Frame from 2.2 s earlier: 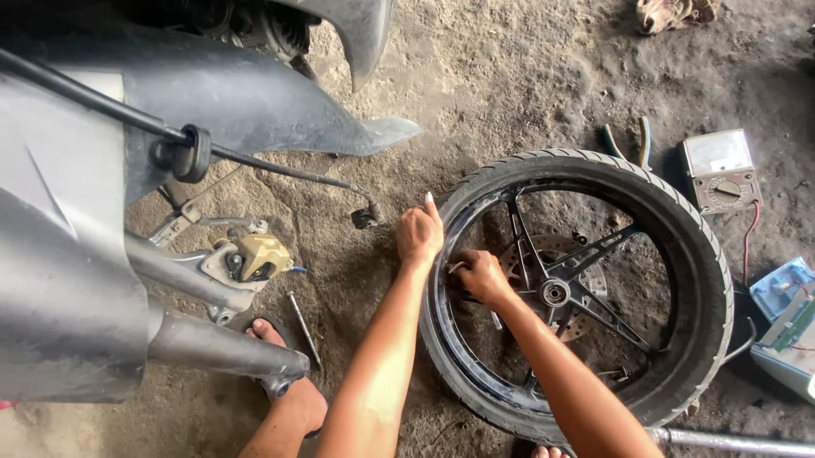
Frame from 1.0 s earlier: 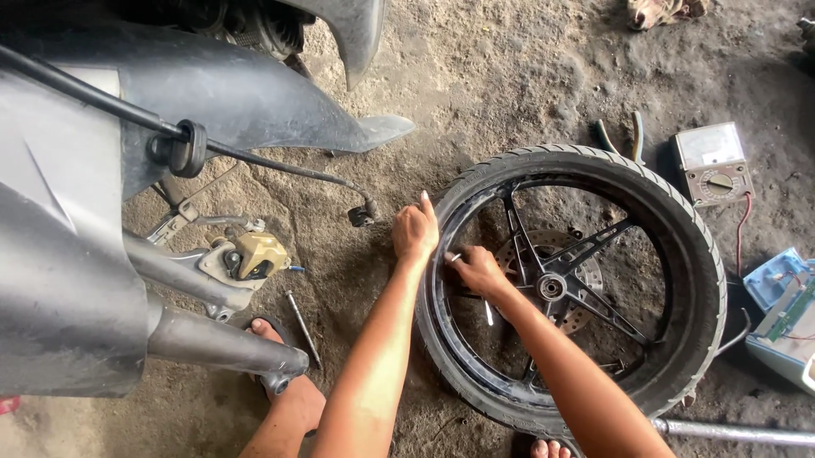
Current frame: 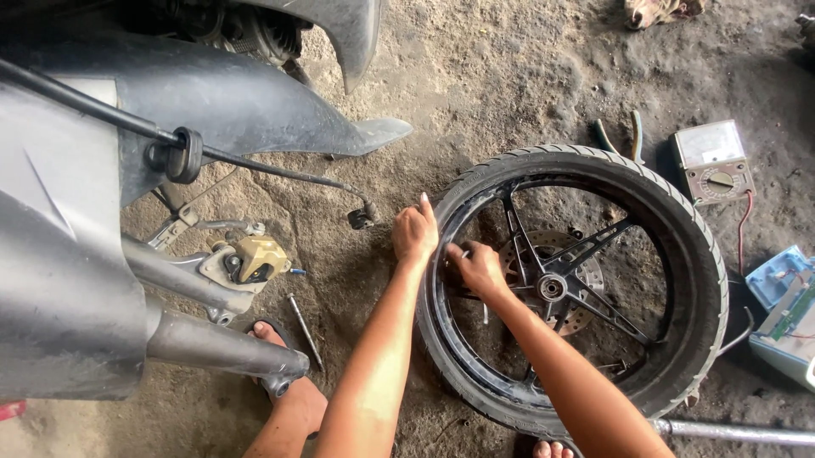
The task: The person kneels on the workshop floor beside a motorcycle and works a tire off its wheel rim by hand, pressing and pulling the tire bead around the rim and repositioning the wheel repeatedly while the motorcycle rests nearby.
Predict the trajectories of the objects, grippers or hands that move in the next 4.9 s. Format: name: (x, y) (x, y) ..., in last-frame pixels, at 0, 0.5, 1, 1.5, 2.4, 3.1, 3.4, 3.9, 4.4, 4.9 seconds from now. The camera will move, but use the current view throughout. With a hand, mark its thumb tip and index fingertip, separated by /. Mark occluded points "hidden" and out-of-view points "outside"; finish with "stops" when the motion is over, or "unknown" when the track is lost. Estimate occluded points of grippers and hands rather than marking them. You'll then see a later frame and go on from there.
black motorcycle wheel with tire: (568, 290) (568, 290) (569, 292) (568, 291) (570, 291) (571, 289) (568, 289) (567, 286) (555, 290) (551, 286)
metal tire lever: (480, 285) (483, 287) (484, 289) (484, 288) (484, 292) (474, 275) (465, 282) (466, 281) (611, 266) (643, 249)
left hand: (424, 202)/(427, 223) (423, 201)/(426, 221) (424, 201)/(426, 220) (424, 202)/(426, 222) (425, 202)/(429, 224) (426, 201)/(429, 223) (423, 200)/(426, 219) (419, 196)/(421, 217) (423, 212)/(420, 213) (475, 395)/(474, 419)
right hand: (443, 248)/(453, 260) (438, 259)/(450, 266) (441, 257)/(453, 269) (441, 260)/(456, 257) (437, 276)/(448, 264) (446, 272)/(448, 271) (439, 280)/(438, 277) (441, 277)/(439, 272) (555, 283)/(549, 281) (594, 243)/(592, 241)

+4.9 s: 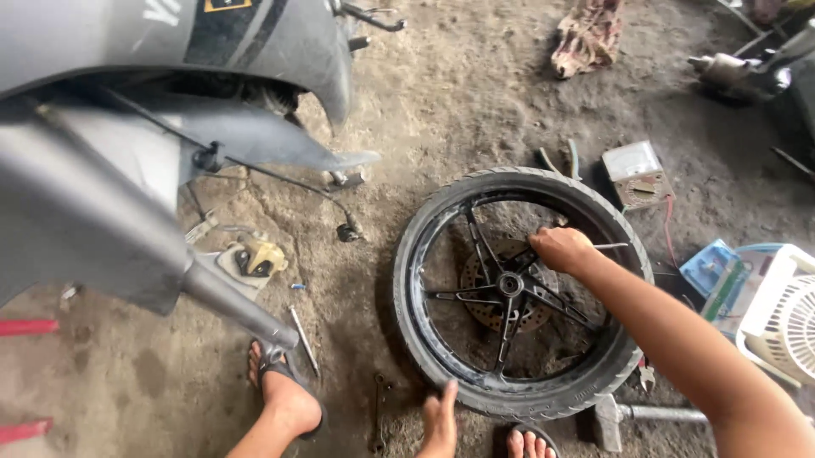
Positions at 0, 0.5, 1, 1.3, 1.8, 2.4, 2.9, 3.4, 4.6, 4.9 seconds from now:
black motorcycle wheel with tire: (518, 289) (514, 289) (525, 291) (524, 289) (528, 290) (528, 290) (530, 286) (534, 294) (532, 282) (531, 284)
metal tire lever: (586, 248) (575, 261) (552, 280) (535, 294) (502, 322) (473, 323) (444, 323) (433, 324) (427, 341) (437, 337)
left hand: (451, 381)/(453, 406) (434, 345)/(417, 357) (418, 294)/(399, 284) (418, 306)/(391, 284) (494, 340)/(503, 343) (404, 312)/(400, 305) (411, 318)/(401, 327) (415, 326)/(403, 332) (418, 316)/(412, 328) (418, 314)/(409, 318)
right hand: (546, 247)/(545, 246) (564, 262)/(560, 265) (571, 312)/(572, 291) (575, 299)/(573, 299) (504, 276)/(491, 278) (468, 339)/(462, 335) (437, 335)/(438, 332) (432, 333)/(438, 333) (421, 350)/(433, 347) (441, 357)/(453, 336)

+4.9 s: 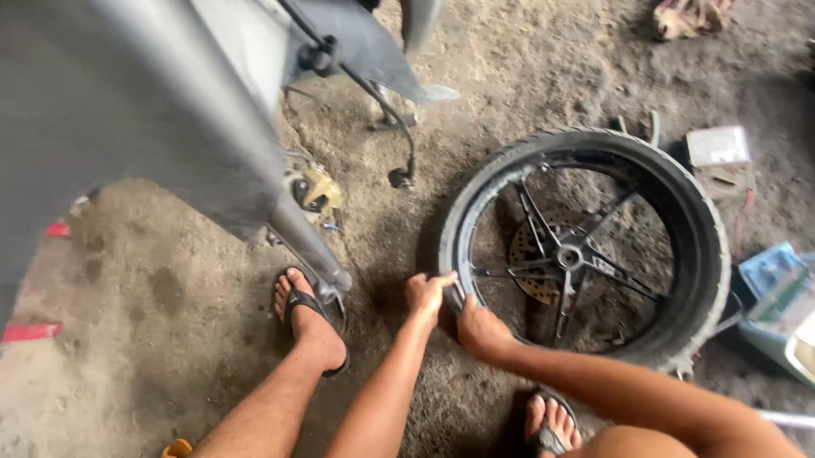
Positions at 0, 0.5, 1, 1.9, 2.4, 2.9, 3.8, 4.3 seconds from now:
black motorcycle wheel with tire: (581, 258) (579, 256) (579, 256) (581, 259) (578, 258) (569, 257) (554, 257) (555, 251)
metal tire lever: (461, 299) (515, 327) (502, 321) (486, 353) (496, 353) (605, 235) (575, 274) (567, 269)
left hand: (451, 275)/(437, 278) (450, 273)/(434, 276) (450, 277)/(436, 279) (451, 274)/(432, 278) (451, 275)/(432, 277) (489, 334)/(463, 351) (442, 265)/(410, 253) (458, 268)/(415, 251)
right hand: (464, 320)/(477, 300) (513, 331)/(511, 327) (494, 328)/(496, 327) (483, 366)/(492, 368) (500, 372)/(512, 364) (605, 247)/(607, 260) (567, 279)/(558, 290) (547, 288)/(553, 287)

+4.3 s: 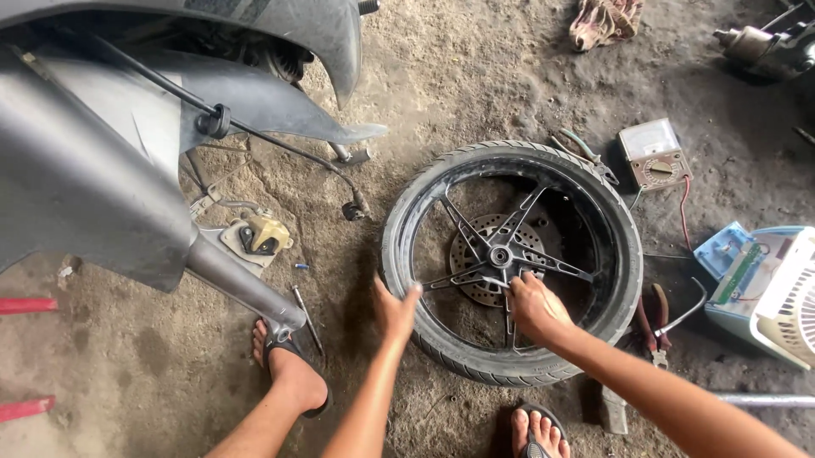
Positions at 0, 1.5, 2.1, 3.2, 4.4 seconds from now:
metal tire lever: (525, 277) (431, 285) (405, 309) (434, 318) (510, 292)
left hand: (420, 286)/(382, 275) (409, 258)/(397, 268) (404, 277)/(408, 280) (429, 317)/(417, 326) (423, 302)/(404, 312)
right hand: (508, 297)/(514, 296) (423, 275)/(432, 286) (392, 320)/(403, 324) (442, 330)/(450, 335) (527, 275)/(525, 273)

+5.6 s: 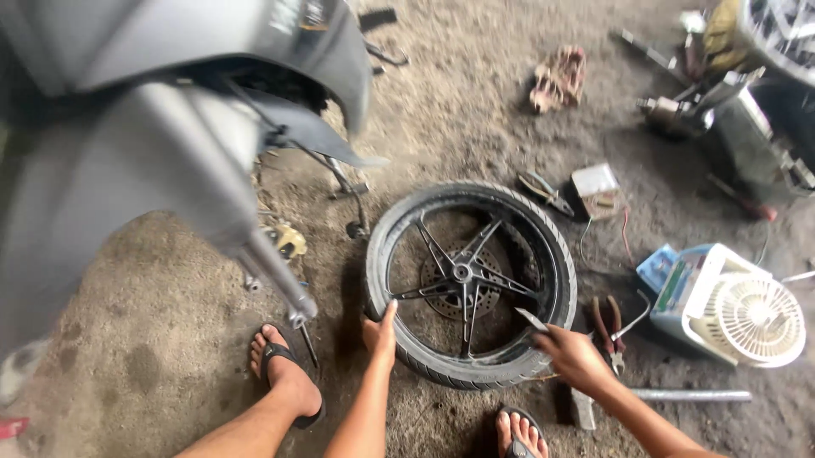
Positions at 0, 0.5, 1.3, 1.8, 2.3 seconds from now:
black motorcycle wheel with tire: (469, 282) (462, 284) (458, 274) (449, 256) (456, 247)
metal tire lever: (537, 324) hidden hidden hidden (393, 279)
left hand: (394, 303)/(379, 318) (407, 316)/(397, 334) (410, 315)/(386, 326) (380, 270)/(363, 271) (359, 248)/(364, 269)
right hand: (537, 339)/(540, 342) outside (689, 283)/(707, 295) (477, 321)/(482, 316) (393, 282)/(394, 282)

